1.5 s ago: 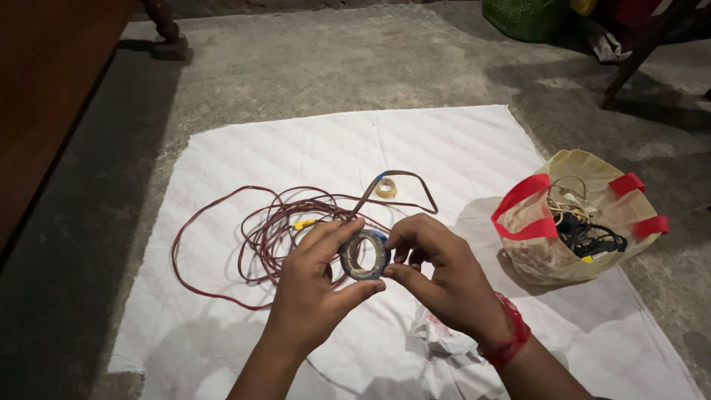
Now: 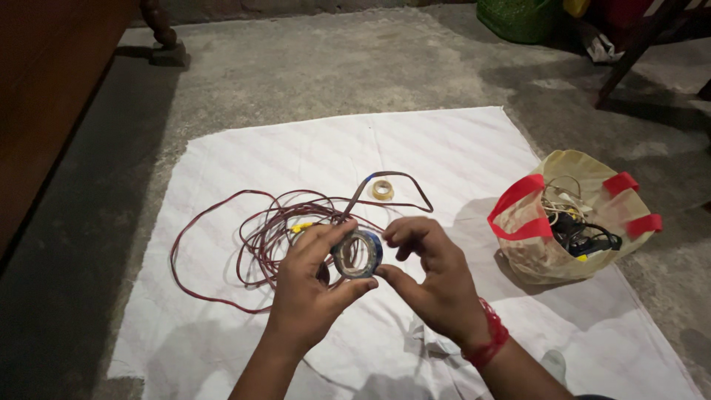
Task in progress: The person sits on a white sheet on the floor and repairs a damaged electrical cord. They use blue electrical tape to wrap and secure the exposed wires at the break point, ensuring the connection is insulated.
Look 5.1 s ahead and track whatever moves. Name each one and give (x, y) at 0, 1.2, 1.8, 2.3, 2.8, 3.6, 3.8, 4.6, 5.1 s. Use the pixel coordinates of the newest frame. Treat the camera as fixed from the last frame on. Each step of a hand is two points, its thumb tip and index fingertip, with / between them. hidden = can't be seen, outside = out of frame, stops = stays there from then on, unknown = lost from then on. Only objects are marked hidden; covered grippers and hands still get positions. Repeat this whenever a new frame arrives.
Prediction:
left hand: (373, 283)/(355, 221) (370, 286)/(356, 223) (369, 286)/(352, 224) (372, 298)/(362, 235) (374, 286)/(357, 241) (375, 272)/(358, 248) (374, 266)/(355, 249) (376, 273)/(360, 252) (378, 276)/(356, 264)
right hand: (380, 272)/(396, 239) (380, 270)/(386, 240) (382, 263)/(380, 244) (388, 272)/(389, 265) (404, 267)/(404, 257) (385, 257)/(388, 256) (384, 259)/(387, 258) (383, 257)/(383, 265) (388, 260)/(394, 263)

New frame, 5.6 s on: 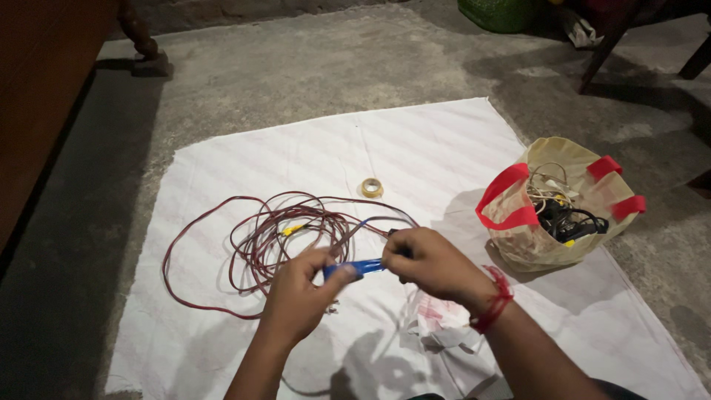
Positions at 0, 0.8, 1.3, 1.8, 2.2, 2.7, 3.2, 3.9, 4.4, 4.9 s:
blue electrical tape roll: (337, 271) (323, 276) (323, 274) (333, 276) (343, 277) (343, 290) (329, 288) (325, 292) (338, 298) (434, 373)
strip of blue tape: (370, 266) (371, 267) (372, 271) (364, 280) (360, 274) hidden hidden hidden (443, 270) (420, 281)
left hand: (350, 268)/(342, 270) (351, 274)/(333, 278) (346, 278)/(324, 273) (348, 283)/(338, 270) (351, 293)/(341, 277) (367, 305)/(341, 295) (360, 294)/(338, 303) (351, 292)/(330, 299) (368, 302)/(352, 300) (364, 291)/(372, 273)
right hand: (386, 263)/(389, 270) (392, 263)/(399, 271) (393, 266)/(400, 273) (383, 281)/(391, 292) (372, 289)/(363, 257) (357, 302)/(363, 304) (360, 299)/(366, 317) (363, 304)/(372, 320) (442, 250)/(431, 266) (413, 278)/(408, 278)

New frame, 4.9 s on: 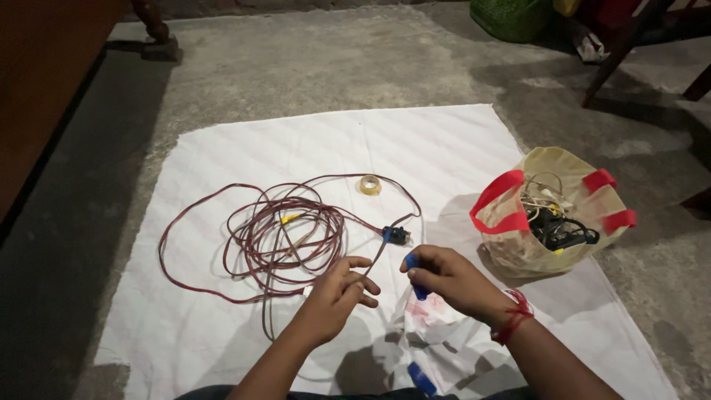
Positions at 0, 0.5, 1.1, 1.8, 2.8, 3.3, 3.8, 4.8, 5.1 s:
strip of blue tape: (417, 278) (418, 267) (404, 292) (405, 301) (382, 305) (377, 298) (372, 292) (374, 287) (382, 294)
left hand: (360, 284)/(369, 267) (360, 275)/(368, 260) (367, 279)/(380, 273) (379, 293)/(389, 284) (380, 292)/(372, 290) (373, 289)/(379, 272) (365, 286)/(368, 269) (378, 295)/(376, 261) (381, 306)/(389, 279)
right hand: (409, 274)/(405, 274) (414, 269)/(407, 248) (403, 280)/(409, 261) (392, 282)/(403, 270) (385, 305)/(379, 295) (388, 301)/(387, 297) (390, 304)/(388, 301) (390, 289)/(397, 298) (394, 285)/(400, 293)

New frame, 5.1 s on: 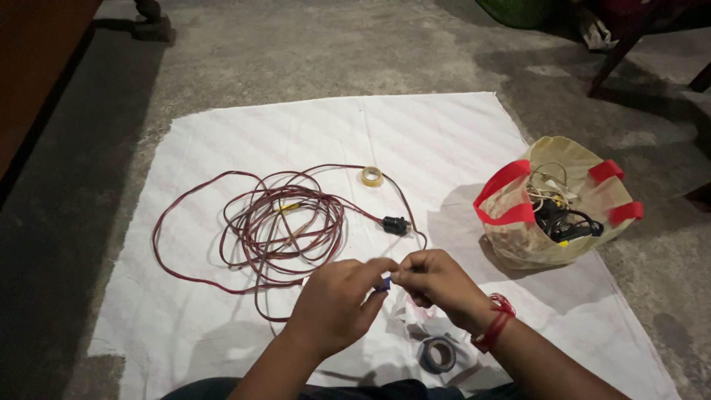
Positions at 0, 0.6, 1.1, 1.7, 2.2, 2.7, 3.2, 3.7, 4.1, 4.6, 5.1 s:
strip of blue tape: (383, 284) (381, 297) (382, 299) (385, 294) (381, 295) (381, 294) (381, 292) (383, 286) (377, 287) (378, 292) (376, 311)
left hand: (383, 297)/(391, 269) (367, 263)/(362, 266) (385, 279)/(414, 314) (382, 292)/(388, 300) (374, 293)/(365, 297) (374, 295)/(371, 298) (362, 298)/(372, 290) (378, 293)/(377, 288) (375, 291)/(369, 284) (373, 297)/(367, 292) (373, 325)/(372, 333)
right hand: (395, 275)/(401, 284) (390, 280)/(393, 286) (395, 286)/(393, 290) (394, 287)/(394, 292) (396, 292)/(402, 296) (388, 281)/(394, 290) (391, 276)/(400, 288) (389, 281)/(395, 292) (386, 291)/(390, 278) (389, 297)/(390, 291) (391, 312)/(392, 305)

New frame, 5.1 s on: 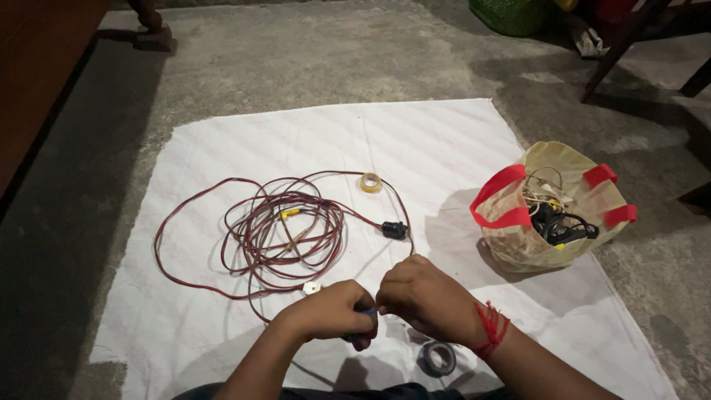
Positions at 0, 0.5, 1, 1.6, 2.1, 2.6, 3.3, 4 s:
strip of blue tape: (371, 314) (371, 308) (388, 282) (392, 282) (384, 294) (388, 289) hidden hidden
left hand: (368, 328)/(367, 336) (373, 322)/(362, 317) (370, 296)/(374, 294) (391, 300)/(376, 296) (375, 303)/(374, 307) (380, 296)/(372, 300) (353, 274)/(348, 275) (276, 188)/(285, 179)
right hand: (386, 315)/(387, 308) (391, 315)/(390, 310) (396, 284)/(396, 289) (398, 278)/(399, 285) (390, 294)/(397, 288) (400, 293)/(400, 287) (471, 225)/(480, 220) (440, 314)/(442, 307)

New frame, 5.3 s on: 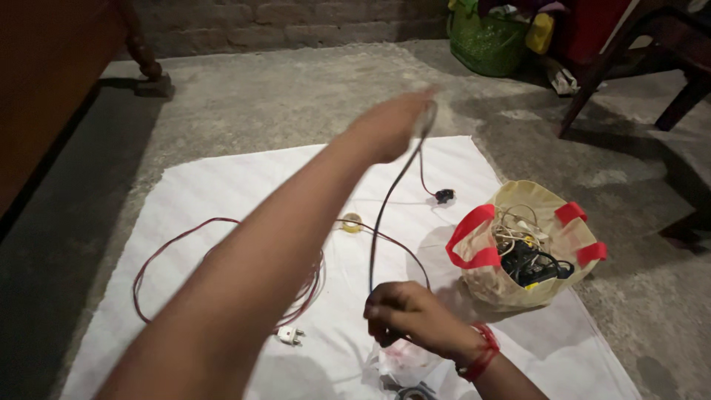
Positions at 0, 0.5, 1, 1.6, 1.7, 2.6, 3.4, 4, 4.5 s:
long maroon electrical cord: (309, 272) (254, 274) (243, 282) (243, 284) (240, 282) (235, 288) (219, 294) (222, 296) (231, 293)
left hand: (416, 117)/(430, 99) (366, 330)/(371, 322) (329, 345)/(333, 333) (322, 342)/(323, 331) (316, 340)/(316, 330) (299, 345)/(294, 332) (313, 389)/(300, 383) outside (321, 399)/(320, 389)
right hand: (370, 312)/(370, 320) (399, 268)/(389, 273) (373, 329)/(376, 305) (377, 331)/(378, 327) (385, 322)/(386, 315) (397, 326)/(391, 311) (404, 348)/(402, 329) (433, 379)/(426, 366) (412, 356)/(410, 338)

